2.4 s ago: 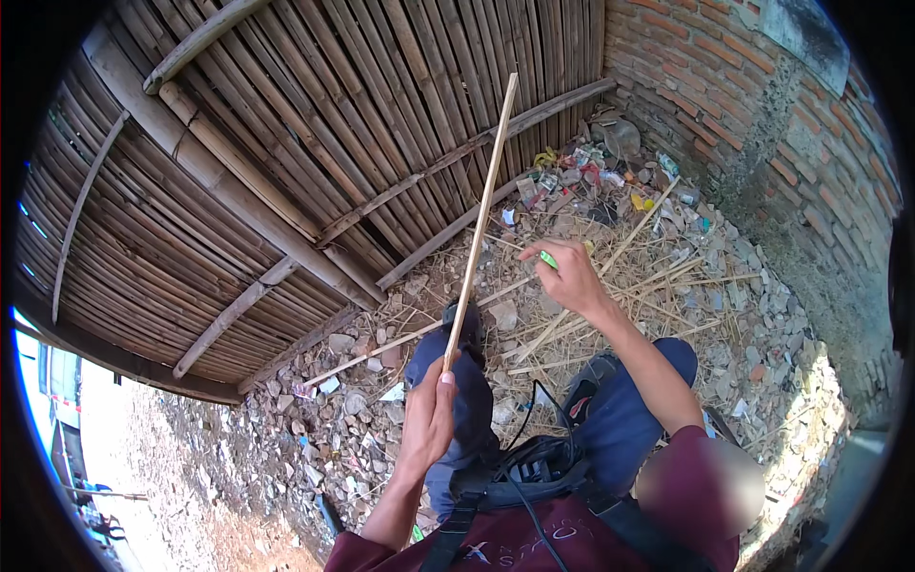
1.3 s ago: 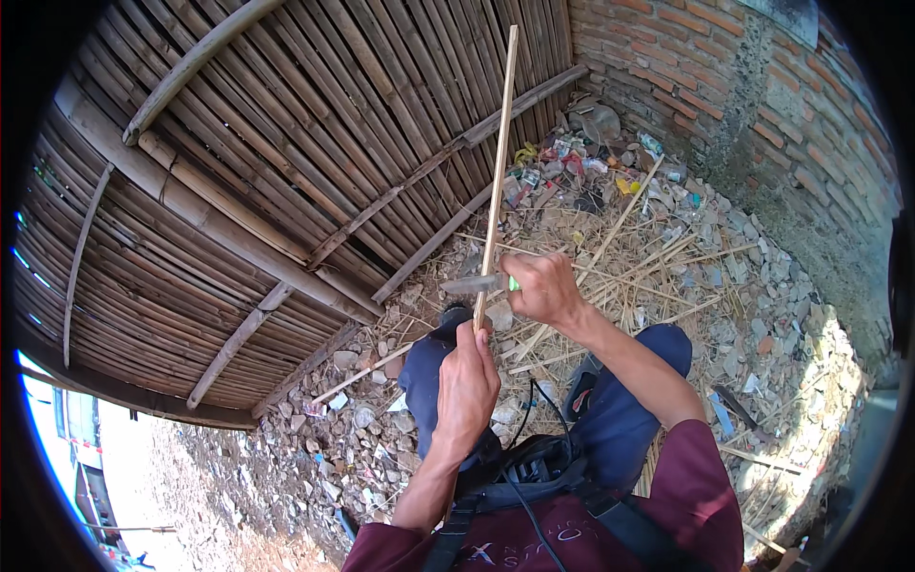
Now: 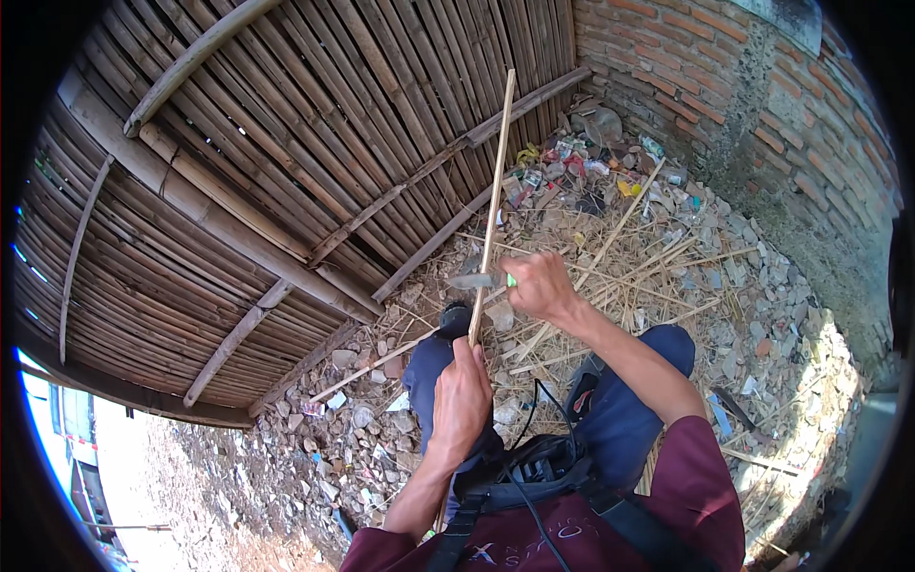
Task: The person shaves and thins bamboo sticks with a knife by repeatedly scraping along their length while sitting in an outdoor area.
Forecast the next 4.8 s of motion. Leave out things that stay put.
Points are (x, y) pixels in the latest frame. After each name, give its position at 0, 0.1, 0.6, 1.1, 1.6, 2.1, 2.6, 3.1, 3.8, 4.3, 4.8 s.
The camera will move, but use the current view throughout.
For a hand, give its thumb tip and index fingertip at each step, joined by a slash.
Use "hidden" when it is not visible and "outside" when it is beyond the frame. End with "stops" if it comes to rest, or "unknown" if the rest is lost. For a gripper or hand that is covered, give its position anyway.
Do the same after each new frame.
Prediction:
long pale bamboo strip: (490, 236) (491, 236) (487, 241) (492, 266) (494, 279) (510, 293) (510, 306) (513, 322) (511, 321) (480, 321) (497, 304)
knife with green handle: (500, 280) (508, 267) (509, 256) (518, 241) (525, 228) (547, 212) (560, 208) (563, 211) (558, 217) (604, 208) (543, 199)
left hand: (481, 350)/(471, 354) (482, 353)/(472, 357) (475, 363)/(465, 369) (478, 378)/(467, 383) (475, 395)/(465, 399) (478, 416)/(467, 419) (474, 433)/(463, 434) (470, 441)/(460, 443) (471, 440)/(461, 442) (447, 451)/(439, 449) (453, 435)/(452, 438)
right hand: (519, 281)/(507, 275) (525, 268)/(512, 259) (524, 260)/(511, 255) (532, 240)/(522, 238) (536, 236)/(526, 234) (558, 223)/(552, 219) (567, 217)/(561, 217) (570, 214)/(567, 220) (566, 220)/(565, 227) (605, 215)/(607, 217) (553, 208)/(546, 206)

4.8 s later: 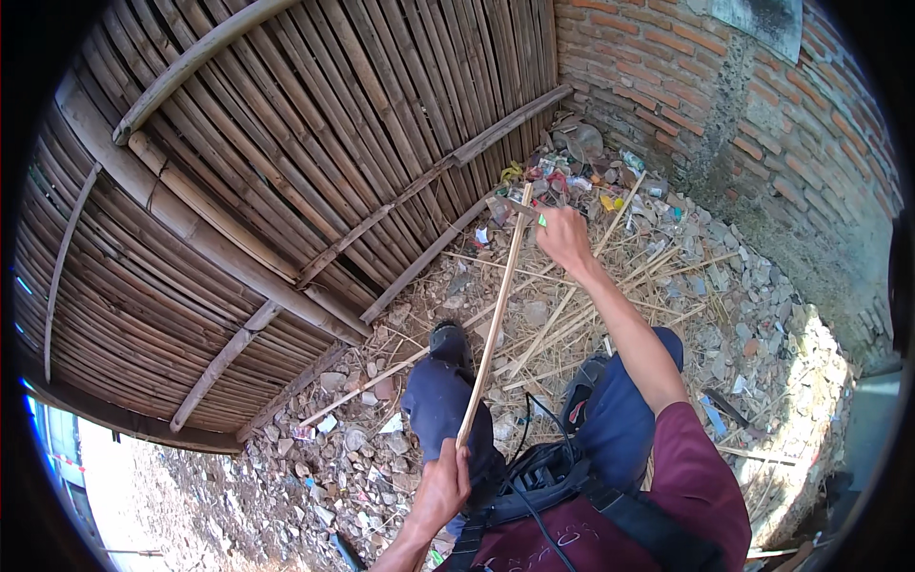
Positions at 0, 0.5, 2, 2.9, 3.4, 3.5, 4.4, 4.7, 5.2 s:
long pale bamboo strip: (497, 320) (504, 331) (495, 328) (491, 366) (511, 340) (519, 334) (522, 358) (523, 371) (524, 359)
knife with green handle: (536, 216) (544, 219) (605, 227) (525, 344) (526, 355) (529, 355) (550, 330) (571, 297) (556, 328)
left hand: (461, 452)/(460, 456) (465, 465)/(457, 465) (451, 473)/(443, 473) (480, 395)/(492, 416) (498, 378)/(504, 408) (504, 373)/(509, 402) (505, 399)/(506, 430) (500, 427)/(497, 456) (499, 424)/(496, 455)
right hand: (546, 224)/(539, 222) (552, 221)/(547, 223) (602, 234)/(603, 235) (531, 340)/(521, 332) (532, 351)/(527, 342) (535, 352)/(530, 342) (546, 324)/(545, 319) (567, 290)/(565, 295) (557, 319)/(553, 310)

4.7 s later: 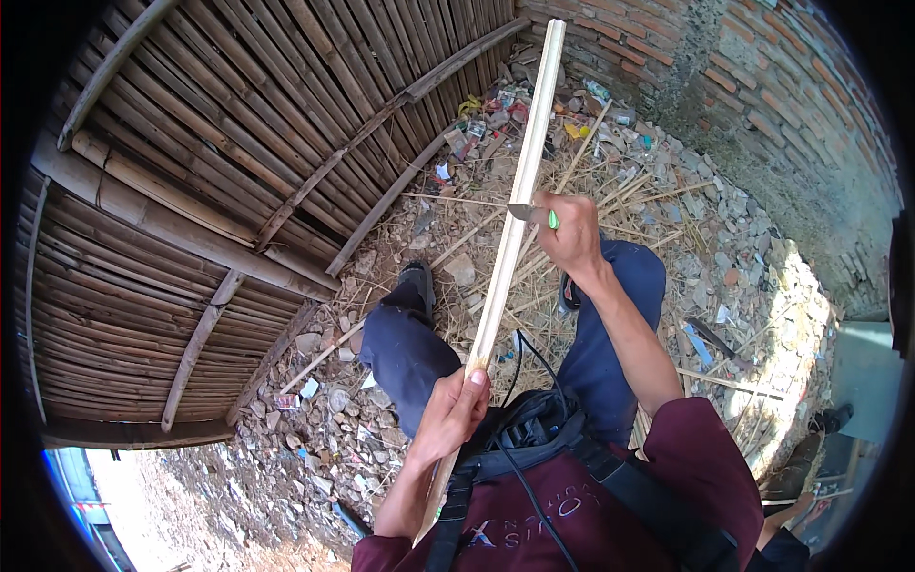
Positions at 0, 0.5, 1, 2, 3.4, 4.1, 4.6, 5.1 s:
long pale bamboo strip: (496, 300) (496, 287) (508, 288) (491, 285) (483, 283) (447, 267) (471, 263) hidden
knife with green handle: (542, 216) (528, 250) (573, 160) (518, 247) (550, 167) (482, 274) (489, 275) (487, 264)
left hand: (477, 366)/(479, 399) (475, 363)/(477, 397) (469, 398)/(471, 429) (473, 375)/(475, 401) (462, 402)/(465, 422) (435, 365)/(446, 396) (451, 373)/(453, 408) unknown
right hand: (537, 209)/(535, 214) (528, 240)/(523, 231) (559, 163)/(550, 150) (516, 236)/(519, 239) (535, 173)/(534, 173) (484, 260)/(479, 256) (488, 261)/(488, 252) (481, 239)/(489, 234)

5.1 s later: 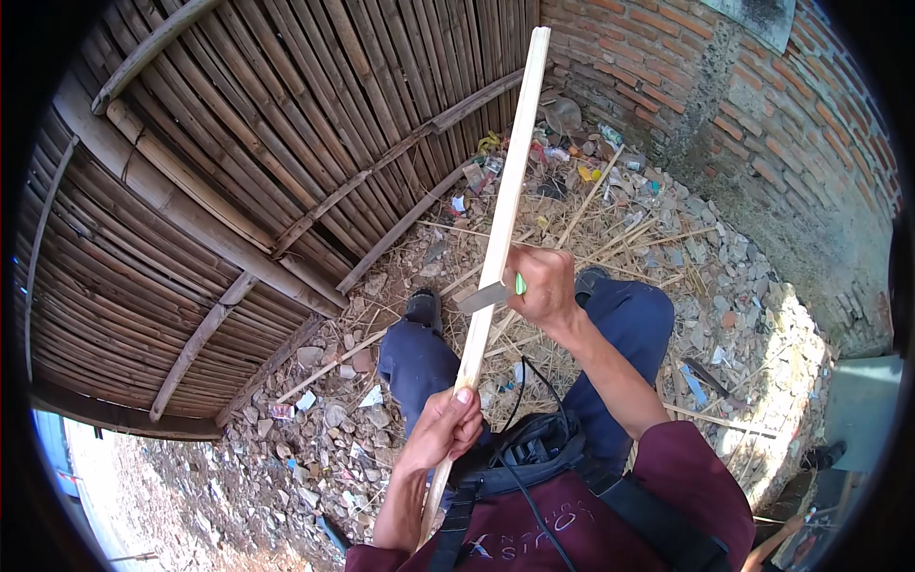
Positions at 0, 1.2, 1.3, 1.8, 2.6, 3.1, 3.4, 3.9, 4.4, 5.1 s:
long pale bamboo strip: hidden (513, 305) (502, 302) (507, 312) (507, 314) (494, 315) (487, 310) (492, 321) (417, 308) (478, 274)
knife with green handle: (508, 290) (560, 200) (543, 233) (556, 206) (550, 221) (548, 195) (552, 172) (556, 145) (579, 178) (545, 166)
right hand: (504, 267)/(512, 264) (563, 202)/(558, 194) (546, 229)/(538, 221) (559, 212)/(553, 201) (557, 221)/(549, 215) (552, 196)/(546, 186) (557, 176)/(549, 171) (556, 153)/(556, 153) (584, 191)/(588, 195) (527, 156)/(512, 171)

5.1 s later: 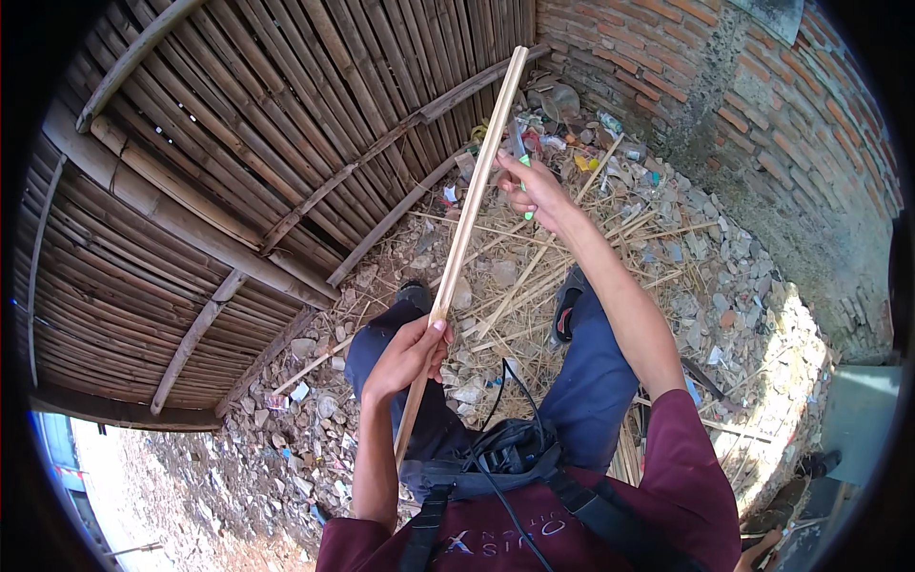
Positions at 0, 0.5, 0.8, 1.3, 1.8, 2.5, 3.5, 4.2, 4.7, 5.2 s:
long pale bamboo strip: (449, 279) (464, 258) (473, 234) (468, 234) (468, 218) (472, 229) (488, 266) (489, 272) (479, 226) (465, 239)
knife with green handle: (523, 162) (534, 150) (531, 151) (499, 205) (504, 193) (504, 195) (557, 159) (578, 172) (512, 184) (483, 226)
left hand: (438, 316)/(447, 340) (457, 300)/(460, 307) (468, 241)/(481, 254) (461, 241)/(485, 256) (473, 222)/(472, 235) (475, 243)/(465, 252) (483, 303)/(469, 307) (470, 326)/(459, 331) (479, 233)/(478, 258) (471, 248)/(464, 259)
right hand: (502, 152)/(489, 167) (500, 164)/(506, 169) (502, 167)/(504, 172) (503, 209)/(499, 212) (510, 200)/(506, 199) (516, 198)/(513, 194) (561, 165)/(559, 165) (581, 180)/(584, 183) (527, 188)/(520, 185) (501, 228)/(498, 225)

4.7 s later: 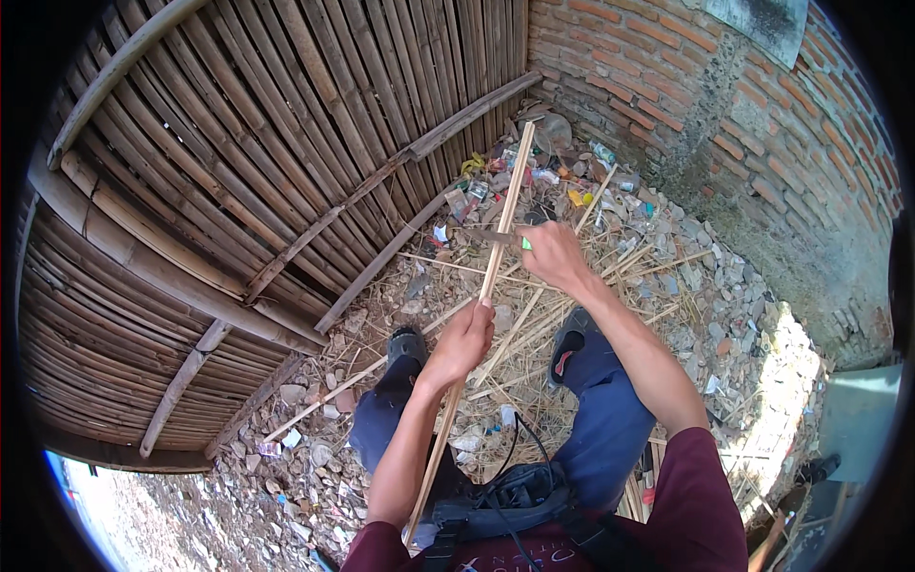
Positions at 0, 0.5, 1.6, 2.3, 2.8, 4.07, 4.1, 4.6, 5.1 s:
long pale bamboo strip: (486, 293) (470, 306) (466, 306) (462, 326) (460, 330) (464, 349) (464, 348) (471, 368) (464, 359)
knife with green handle: (518, 240) (487, 288) (491, 270) (473, 308) (479, 301) (496, 277) (498, 271) (540, 230) (573, 210)
left hand: (487, 301)/(485, 328) (477, 316)/(469, 327) (467, 316)/(465, 328) (466, 338)/(463, 347) (463, 347)/(457, 355) (458, 399)/(450, 402) (457, 402)/(449, 405) (457, 436)/(446, 439) (454, 428)/(444, 433)
right hand: (534, 245)/(526, 241) (508, 290)/(503, 286) (501, 284)/(501, 267) (495, 321)/(486, 315) (499, 313)/(487, 306) (515, 287)/(504, 282) (517, 284)/(507, 278) (542, 242)/(539, 238) (566, 214)/(564, 207)

